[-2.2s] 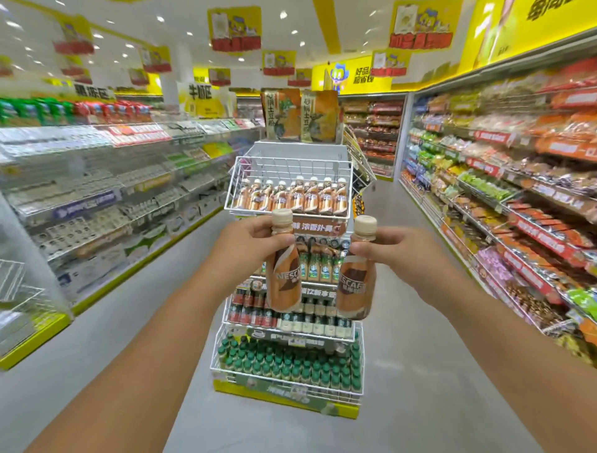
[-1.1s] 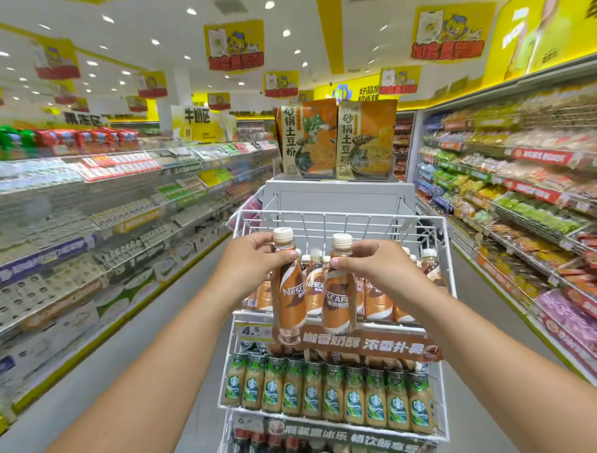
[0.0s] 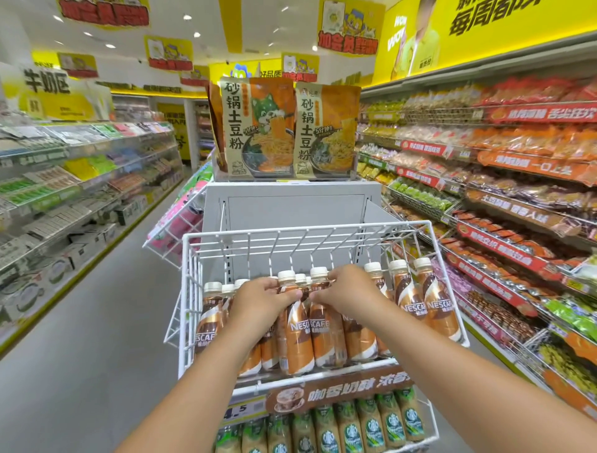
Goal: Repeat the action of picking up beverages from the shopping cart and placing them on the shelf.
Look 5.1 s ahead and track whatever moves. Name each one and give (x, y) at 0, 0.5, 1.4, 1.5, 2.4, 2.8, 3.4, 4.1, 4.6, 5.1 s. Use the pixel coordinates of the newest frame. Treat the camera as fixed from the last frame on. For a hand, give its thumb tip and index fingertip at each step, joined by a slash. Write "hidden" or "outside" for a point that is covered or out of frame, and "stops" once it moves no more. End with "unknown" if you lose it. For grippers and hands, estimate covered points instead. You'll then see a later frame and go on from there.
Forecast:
brown Nescafe coffee bottle: (294, 326) (292, 324) (324, 317) (324, 317) (324, 317) hidden hidden hidden hidden hidden
brown Nescafe coffee bottle: (326, 321) (325, 320) (355, 314) (355, 314) (355, 314) hidden hidden hidden hidden hidden
left hand: (302, 288)/(276, 277) (293, 284)/(270, 267) outside/(411, 388) outside/(441, 418) unknown
right hand: (308, 292)/(327, 280) (326, 289)/(331, 274) outside/(476, 367) outside/(517, 393) unknown

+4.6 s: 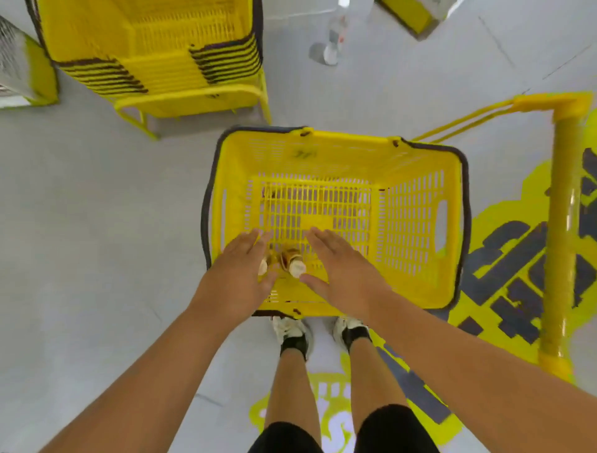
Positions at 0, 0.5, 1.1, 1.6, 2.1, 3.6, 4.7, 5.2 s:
brown Nescafe coffee bottle: (264, 263) (269, 261) (275, 236) (291, 202) hidden hidden hidden hidden
brown Nescafe coffee bottle: (292, 262) (290, 265) (302, 245) (345, 213) hidden hidden hidden hidden
left hand: (278, 269)/(269, 227) (261, 262)/(267, 258) (284, 238)/(278, 225) (302, 196)/(293, 173) unknown
right hand: (300, 273)/(306, 230) (291, 279)/(286, 248) (291, 251)/(300, 234) (334, 215)/(344, 192) unknown

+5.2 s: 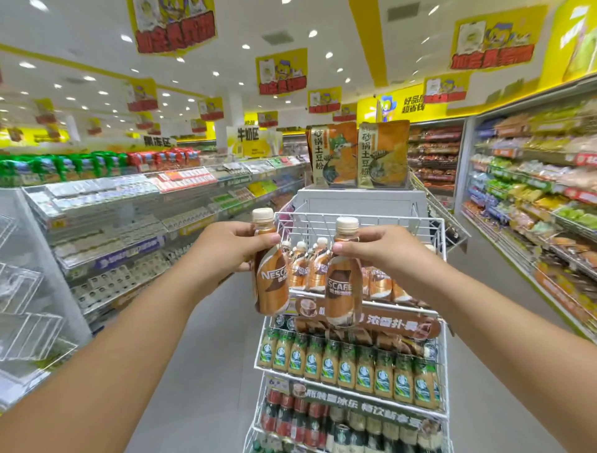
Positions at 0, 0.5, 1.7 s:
brown Nescafe coffee bottle: (270, 264) (271, 246) (282, 263)
brown Nescafe coffee bottle: (343, 274) (302, 252) (299, 265)
left hand: (279, 235)/(276, 235) (278, 230)/(277, 231) (289, 247)/(283, 238)
right hand: (332, 248)/(335, 249) (295, 234)/(303, 232) (294, 250)/(309, 249)

